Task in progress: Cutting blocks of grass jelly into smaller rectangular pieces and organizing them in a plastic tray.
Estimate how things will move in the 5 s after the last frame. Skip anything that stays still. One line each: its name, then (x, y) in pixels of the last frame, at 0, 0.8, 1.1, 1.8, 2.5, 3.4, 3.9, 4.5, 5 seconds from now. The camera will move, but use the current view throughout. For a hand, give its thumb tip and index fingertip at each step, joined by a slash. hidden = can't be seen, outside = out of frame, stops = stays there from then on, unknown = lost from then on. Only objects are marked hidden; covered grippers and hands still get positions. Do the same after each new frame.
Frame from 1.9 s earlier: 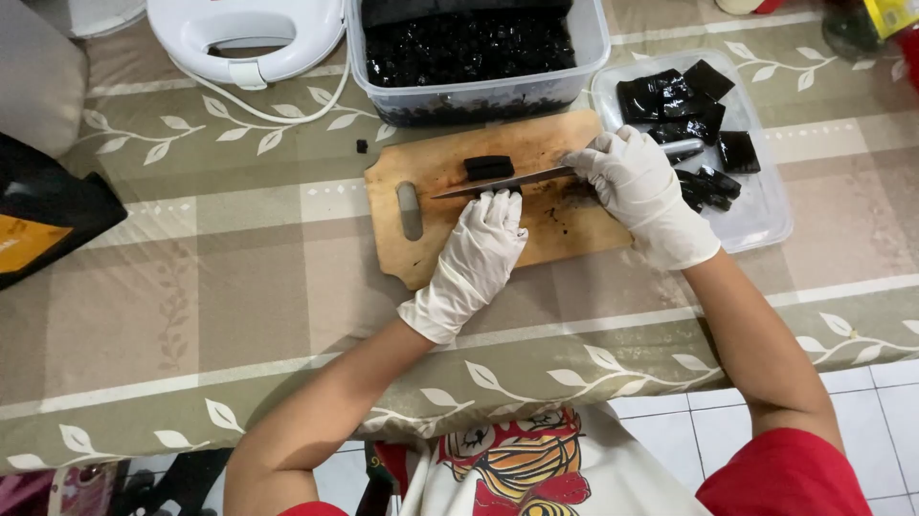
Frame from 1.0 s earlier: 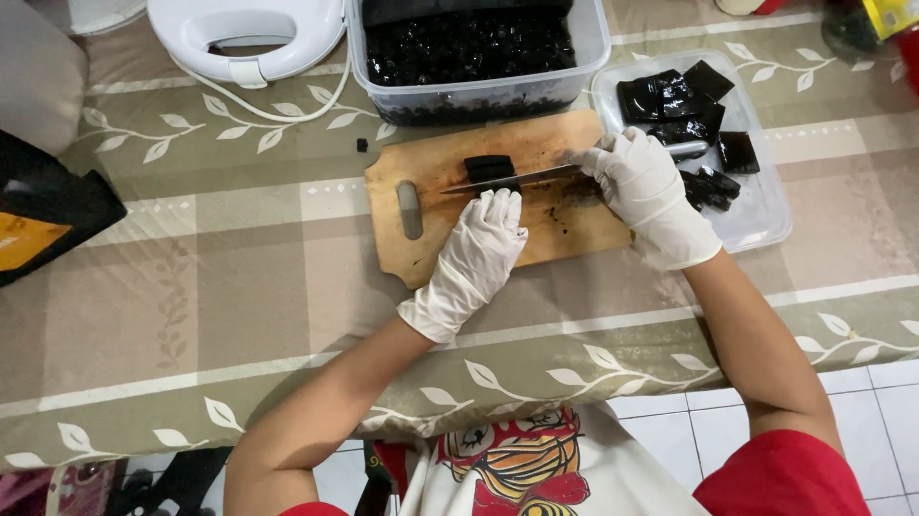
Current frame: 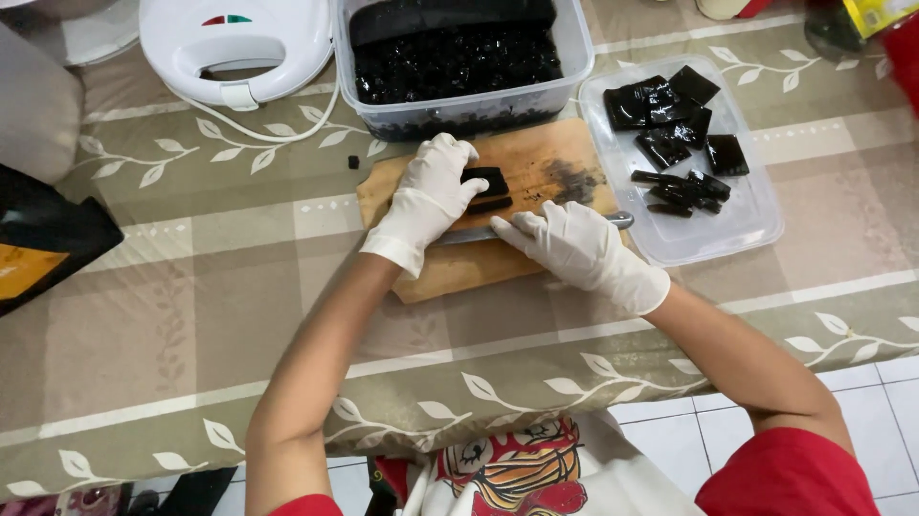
pair of black jelly strips: (484, 178) (485, 178) (483, 180) (477, 180) (472, 173) (685, 177) (683, 184) (676, 179) (676, 179)
left hand: (482, 186)/(471, 161) (480, 192)/(468, 169) (475, 186)/(467, 168) (471, 193)/(466, 169) (474, 182)/(468, 164) (626, 170)/(632, 161) (641, 174)/(647, 165) (595, 162)/(600, 137) (489, 216)/(484, 186)
right hand: (530, 245)/(499, 222) (513, 234)/(502, 209) (498, 194)/(491, 164) (489, 202)/(485, 170) (485, 185)/(483, 161) (762, 179)/(778, 159) (723, 203)/(730, 177) (732, 160)/(742, 139) (549, 186)/(539, 172)

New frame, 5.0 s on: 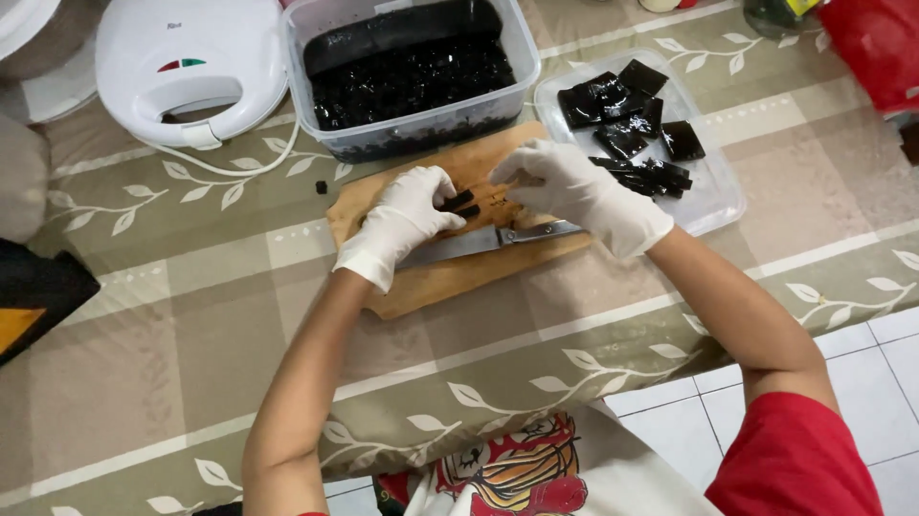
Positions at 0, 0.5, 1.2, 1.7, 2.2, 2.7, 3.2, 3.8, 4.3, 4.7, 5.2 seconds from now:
black jelly strip: (457, 199) (455, 208) (469, 208) (495, 203) (652, 171) (662, 175) (669, 176) hidden hidden hidden hidden
black jelly strip: (462, 214) (450, 211) (437, 197) (440, 194) (509, 178) (619, 166) (650, 166) hidden hidden hidden hidden
square black jelly slab: (682, 140) (682, 140) (682, 140) (682, 140) (682, 140) (682, 140) (682, 140) (690, 130) (694, 131) (681, 127) (580, 148)
left hand: (458, 226)/(449, 197) (459, 224)/(447, 202) (440, 206)/(433, 198) (441, 201)/(432, 195) (516, 186)/(508, 177) (618, 172)/(613, 158) (640, 150)/(629, 144) (673, 142)/(676, 131) (665, 148)/(676, 136) (668, 134)/(683, 102) (487, 155)/(490, 127)
right hand: (508, 191)/(497, 178) (475, 220)/(467, 206) (487, 213)/(473, 200) (513, 208)/(498, 195) (662, 176)/(665, 157) (677, 187)/(679, 168) (704, 127)/(716, 118) (671, 157)/(696, 128) (668, 152)/(677, 141) (676, 134)/(680, 124) (581, 158)/(591, 151)

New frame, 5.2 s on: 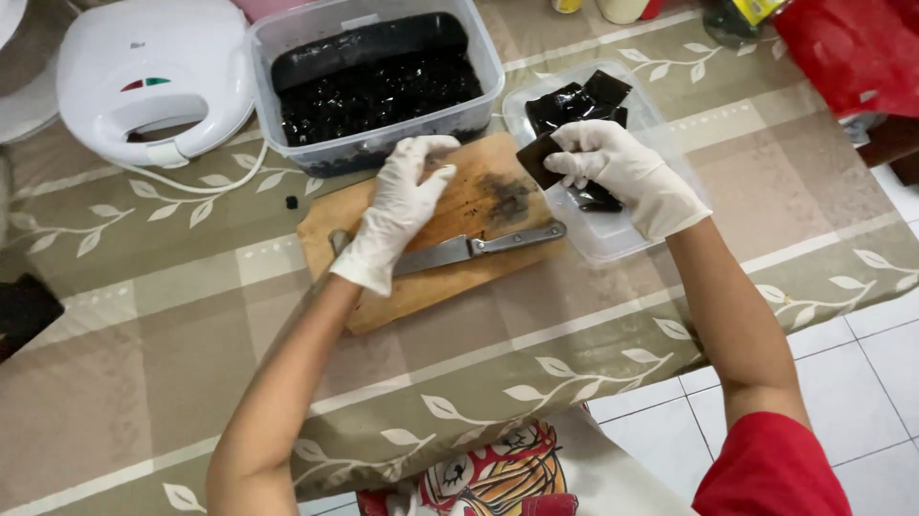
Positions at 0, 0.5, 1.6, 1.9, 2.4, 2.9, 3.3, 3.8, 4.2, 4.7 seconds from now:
steel kitchen knife: (448, 251) (448, 251) (448, 251) (448, 251) (448, 251) (448, 251) (438, 256) (462, 198) (440, 184) (441, 186)
square black jelly slab: (543, 161) (401, 194) (416, 224) (412, 224) (408, 224) (410, 223) (409, 225) (409, 225) (408, 215) (411, 217)
left hand: (454, 169)/(455, 141) (371, 211)/(369, 192) (412, 243)/(404, 225) (407, 242)/(402, 220) (411, 242)/(400, 209) (409, 243)/(399, 210) (395, 228)/(381, 196) (384, 205)/(381, 190) (469, 257)/(440, 212) (469, 259)/(439, 214)
right hand: (545, 170)/(555, 163) (406, 203)/(412, 181) (422, 207)/(425, 200) (430, 209)/(433, 199) (434, 237)/(428, 201) (441, 229)/(438, 197) (464, 272)/(453, 240) (482, 199)/(471, 188) (456, 182)/(454, 174) (456, 184)/(454, 178)

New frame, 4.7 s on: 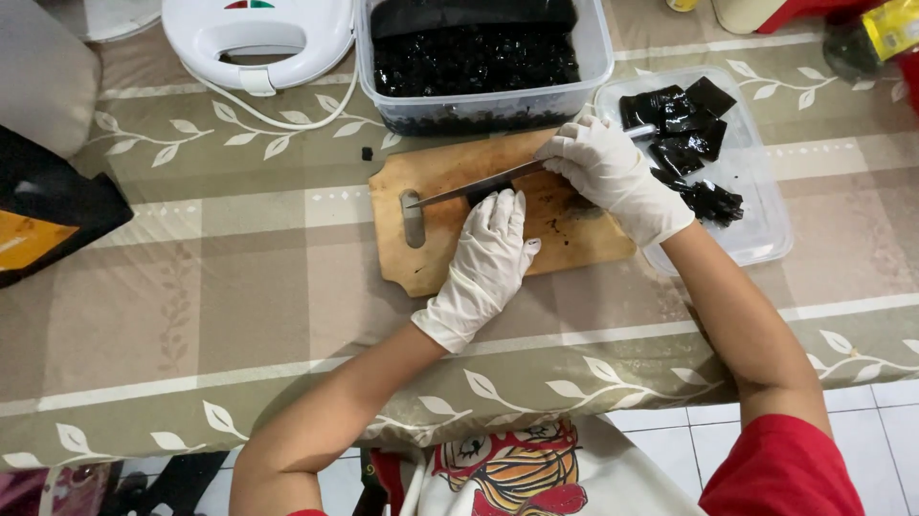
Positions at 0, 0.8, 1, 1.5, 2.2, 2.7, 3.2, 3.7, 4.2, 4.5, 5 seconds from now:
steel kitchen knife: (531, 166) (525, 170) (523, 172) (561, 163) (562, 164) (557, 171) (545, 175) (563, 166) (559, 178) (550, 182) (563, 178)
right hand: (543, 167)/(543, 160) (536, 172)/(539, 165) (534, 173)/(536, 166) (571, 166)/(568, 163) (579, 164)/(570, 159) (570, 172)/(563, 167) (554, 176)/(547, 167) (570, 175)/(564, 168) (569, 177)/(565, 173) (561, 184)/(559, 180) (573, 181)/(574, 177)

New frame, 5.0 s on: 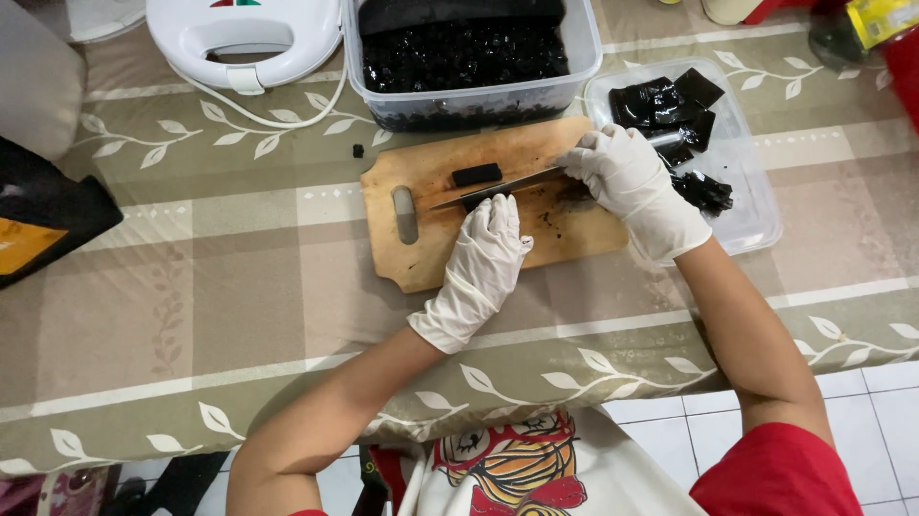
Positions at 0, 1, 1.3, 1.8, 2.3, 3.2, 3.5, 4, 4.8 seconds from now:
steel kitchen knife: (554, 172) (506, 224) (503, 230) (499, 233) (499, 235) (511, 230) stops
black jelly strip: (475, 172) (478, 170) (480, 169) (481, 172) (484, 172) (469, 154) (471, 154) (678, 154) (719, 170)
left hand: (529, 241)/(510, 200) (480, 187)/(467, 160) (483, 189)/(470, 161) (481, 190)/(467, 167) (477, 180)/(465, 170) (467, 171)/(454, 158) (467, 169)/(455, 159) (515, 189)/(502, 174) (702, 168)/(695, 158)
right hand: (564, 175)/(565, 170) (525, 222)/(520, 217) (523, 227)/(509, 222) (515, 245)/(517, 231) (511, 249)/(503, 228) (482, 197)/(483, 167) (483, 189)/(487, 163) (679, 170)/(677, 147) (725, 180)/(727, 165)

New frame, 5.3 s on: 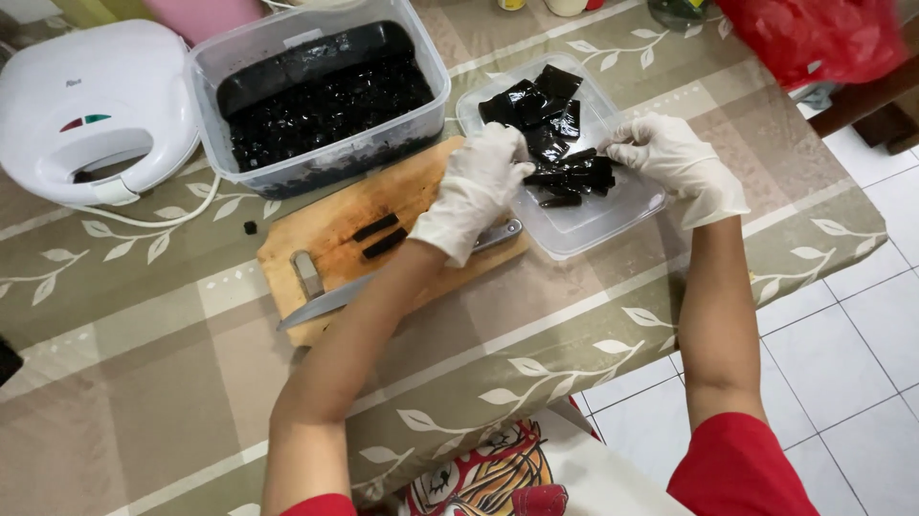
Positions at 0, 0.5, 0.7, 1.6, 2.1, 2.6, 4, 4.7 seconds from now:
square black jelly slab: (383, 242) (392, 241) (391, 240) (392, 240) (392, 234) (418, 211) hidden hidden
black jelly strip: (375, 226) (375, 226) (375, 226) (414, 206) (578, 149) (595, 159) hidden hidden
left hand: (529, 169)/(521, 165) (383, 242)/(371, 233) (387, 253)/(371, 240) (388, 251)/(376, 235) (383, 244)/(380, 231) (409, 219)/(407, 211) (534, 148)/(514, 126) (534, 151)/(524, 150)
right hand: (606, 160)/(603, 153) (447, 209)/(435, 197) (396, 227)/(385, 204) (430, 205)/(425, 186) (603, 150)/(589, 137) (622, 157)/(602, 150) (551, 157)/(567, 142) (547, 171)/(559, 140)

